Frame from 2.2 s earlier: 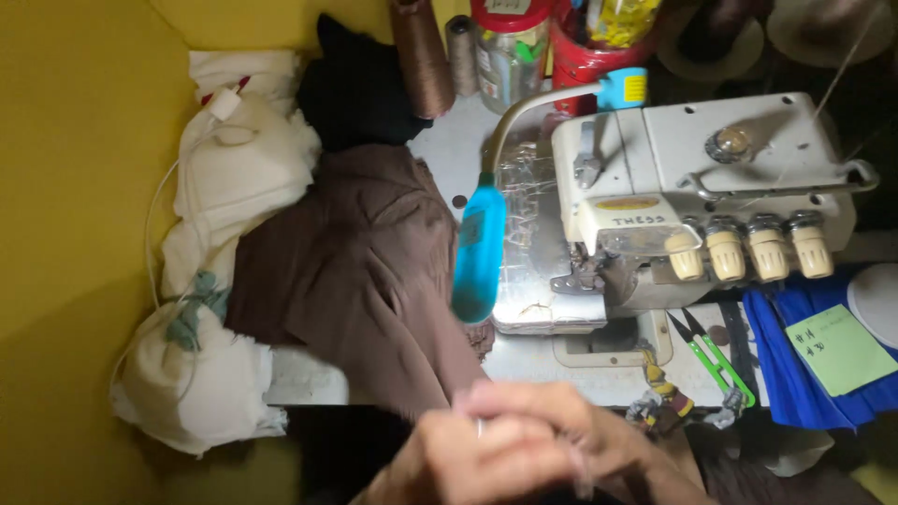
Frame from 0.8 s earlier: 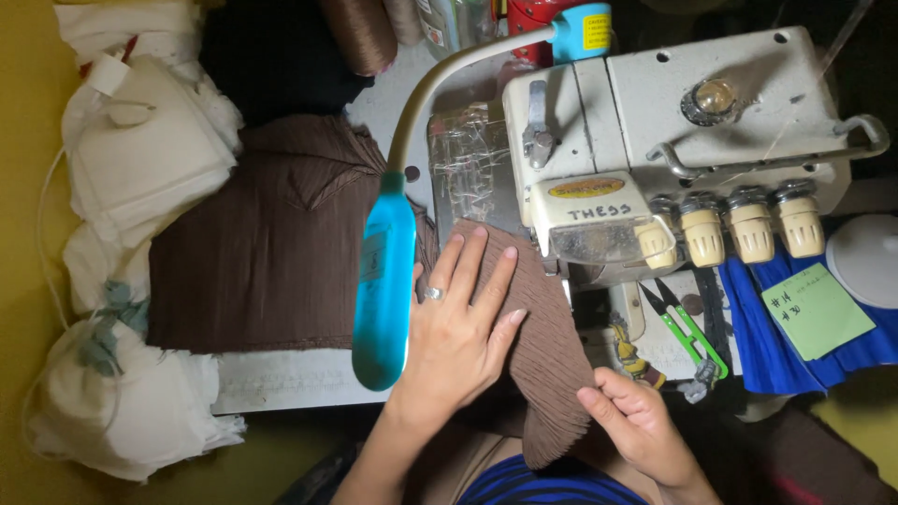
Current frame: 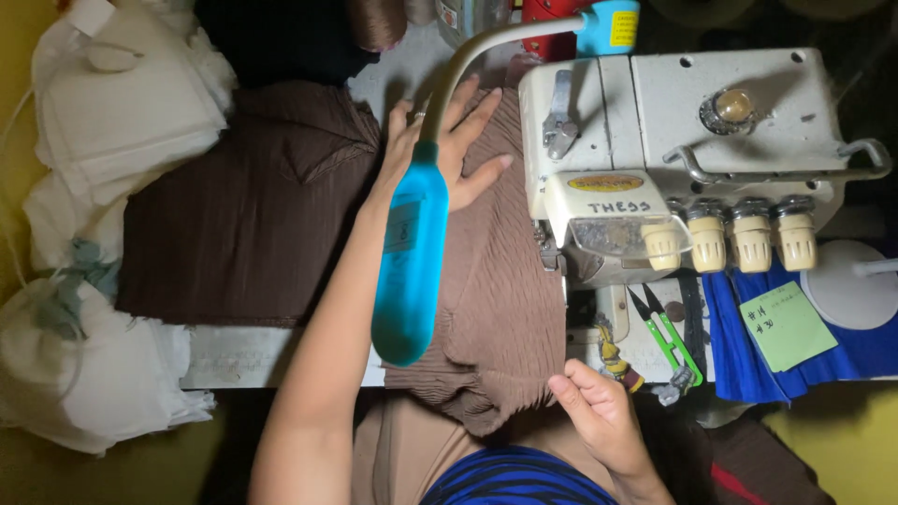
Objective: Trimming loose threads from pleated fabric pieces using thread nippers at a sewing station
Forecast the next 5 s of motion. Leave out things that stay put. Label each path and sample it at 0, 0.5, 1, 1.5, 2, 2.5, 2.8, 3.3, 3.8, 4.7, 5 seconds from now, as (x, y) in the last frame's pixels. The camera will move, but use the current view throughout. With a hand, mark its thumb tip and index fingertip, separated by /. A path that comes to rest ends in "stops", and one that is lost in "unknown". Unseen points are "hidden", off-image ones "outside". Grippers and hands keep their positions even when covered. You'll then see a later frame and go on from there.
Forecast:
brown pleated fabric piece: (484, 274) (488, 264) (496, 259) (495, 265) (489, 237) (483, 228) (480, 212) (451, 240) (453, 241) (430, 261) (437, 272)
left hand: (440, 134)/(449, 110) (465, 61)/(462, 53) (511, 324)/(497, 268) (524, 259)/(504, 193) (502, 166)/(479, 110) (455, 107)/(444, 108) (411, 100)/(408, 101) (452, 230)/(466, 206) (549, 347)/(558, 293) (155, 160)/(165, 141) (320, 266)/(341, 233)
right hand: (555, 378)/(587, 405) (552, 357)/(535, 334) (530, 423)/(519, 402) (526, 407)/(548, 367) (539, 345)/(546, 315) (540, 318)/(536, 295) (477, 337)/(499, 292) (521, 340)/(522, 332) (576, 369)/(569, 328) (534, 355)/(532, 351) (533, 355)/(531, 346)

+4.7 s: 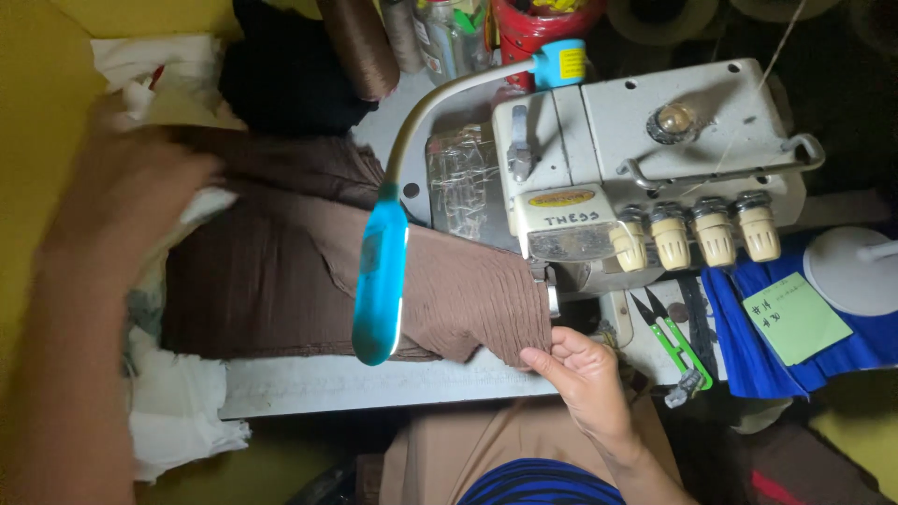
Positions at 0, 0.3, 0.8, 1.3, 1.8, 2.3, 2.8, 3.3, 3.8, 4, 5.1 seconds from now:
brown pleated fabric piece: (421, 274) (426, 282) (497, 307) (491, 306) (495, 310) (490, 312) (465, 311) (465, 302) (456, 280) (451, 277) (374, 247)
left hand: (187, 208)/(194, 191) (321, 284)/(339, 254) (531, 309)/(488, 288) (516, 253)/(514, 253) (518, 259)/(510, 266) (511, 260)/(506, 263) (493, 282)/(483, 270) (483, 261)/(491, 268) (530, 328)/(537, 277) (527, 322)/(521, 296) (447, 216)/(423, 176)
right hand: (525, 353)/(523, 349) (525, 353)/(522, 345) (535, 353)/(531, 341) (574, 342)/(555, 331) (579, 338)/(542, 330) (570, 339)/(541, 322) (524, 367)/(549, 323) (523, 367)/(525, 345) (543, 375)/(548, 349) (543, 365)/(541, 339) (652, 346)/(669, 320)

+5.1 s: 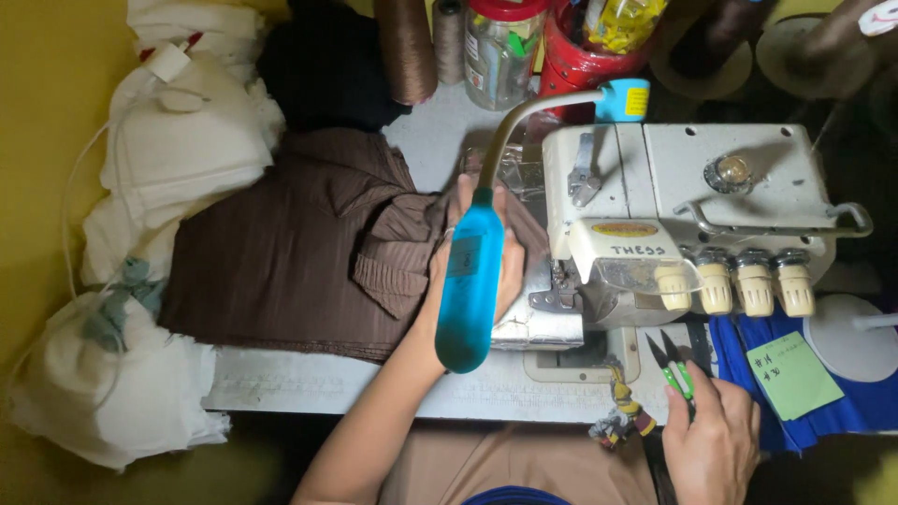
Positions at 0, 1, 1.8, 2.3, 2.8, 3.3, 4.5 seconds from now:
brown pleated fabric piece: (428, 252) (418, 286) (615, 498) (624, 457) (546, 445) (249, 251) (326, 269)
green thread nippers: (676, 375) (623, 406) (687, 373) stops
left hand: (507, 233)/(491, 190) (545, 380)/(495, 351) outside outside/(501, 484) (376, 458)/(382, 420) outside (279, 193)/(298, 197)
right hand: (672, 389)/(692, 365) (605, 428)/(618, 383) (732, 419)/(710, 400) (743, 398)/(722, 372) (727, 502)/(693, 399) (528, 306)/(500, 308) (438, 324)/(420, 318)

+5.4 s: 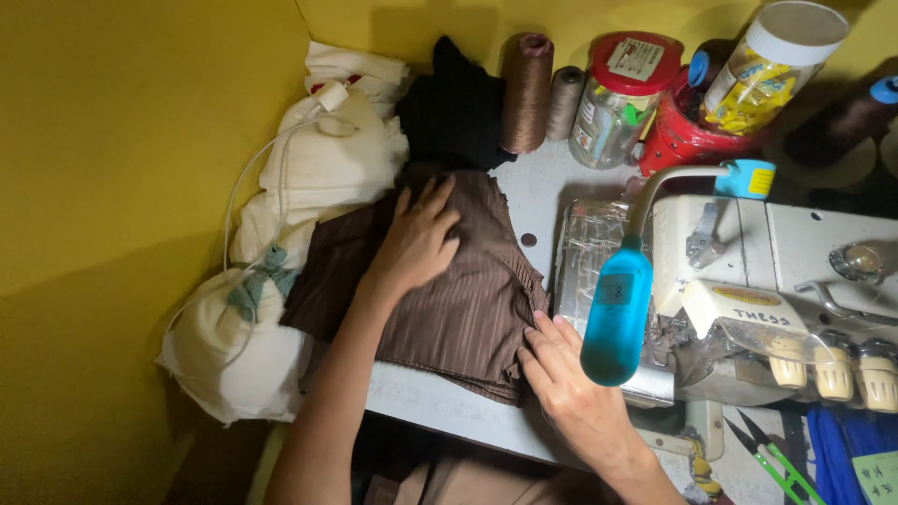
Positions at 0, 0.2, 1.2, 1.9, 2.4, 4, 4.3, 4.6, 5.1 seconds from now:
brown pleated fabric piece: (449, 288) (455, 286) (439, 274) (424, 269) (448, 274) (389, 261) stops
left hand: (457, 238)/(456, 220) (458, 181)/(451, 170) (353, 248)/(322, 250) (332, 225)/(314, 223) (455, 195)/(453, 184) (423, 347)/(437, 331) outside/(673, 497) outside outside
right hand: (537, 356)/(521, 353) (538, 361)/(525, 354) (454, 356)/(461, 307) (446, 354)/(475, 305) (459, 362)/(494, 305) outside outside outside outside

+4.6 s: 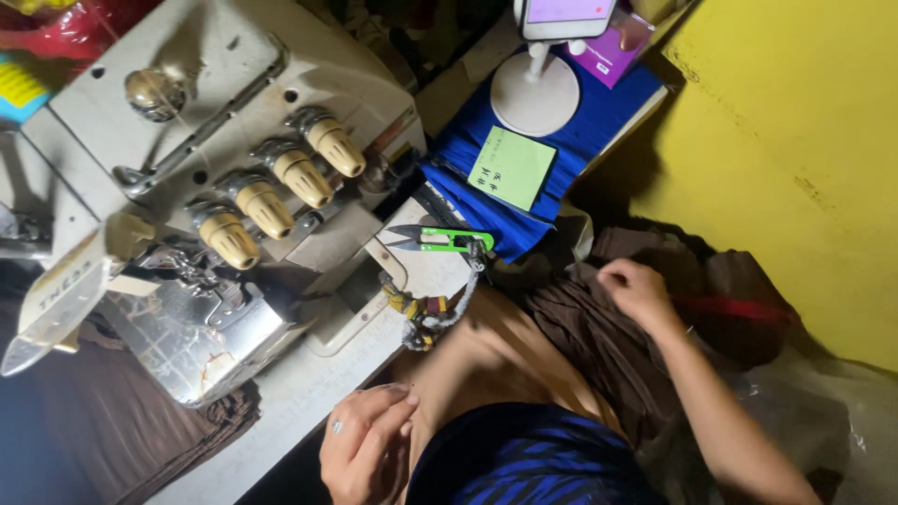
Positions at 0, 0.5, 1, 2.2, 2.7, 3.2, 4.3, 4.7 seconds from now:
brown pleated fabric piece: (596, 330) (560, 410) (379, 448) (145, 439) (148, 418) (209, 362) (147, 354) (187, 363)
left hand: (406, 425)/(415, 402) (539, 407)/(543, 374) (378, 485)/(370, 498) (181, 420)/(142, 391) (177, 398)/(143, 363) (138, 366)/(101, 335) outside outside/(109, 491)
right hand: (603, 279)/(600, 278) (542, 389)/(538, 395) outside unknown

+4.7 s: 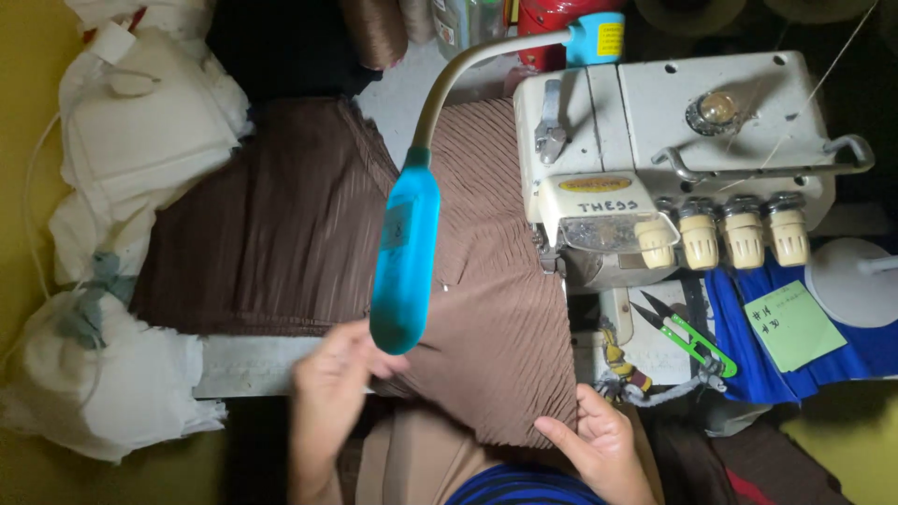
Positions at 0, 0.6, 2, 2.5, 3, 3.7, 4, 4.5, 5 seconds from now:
brown pleated fabric piece: (484, 281) (474, 269) (473, 213) (393, 231) (443, 240) (452, 264) (436, 266) (511, 291) (504, 304)
left hand: (369, 341)/(384, 327) (523, 318)/(510, 258) (425, 116)/(418, 123) (497, 269)/(502, 215) (539, 331)/(568, 288) (364, 182)/(322, 157) (174, 184)/(140, 188) (513, 293)/(522, 277) (559, 274)/(535, 269)
right hand: (539, 422)/(542, 398) (530, 424)/(541, 393) (490, 325)/(501, 286) (490, 322)/(502, 283) (567, 360)/(577, 325) (543, 336)/(590, 367) (543, 338)/(589, 370) (553, 347)/(548, 325) (582, 337)/(561, 322)

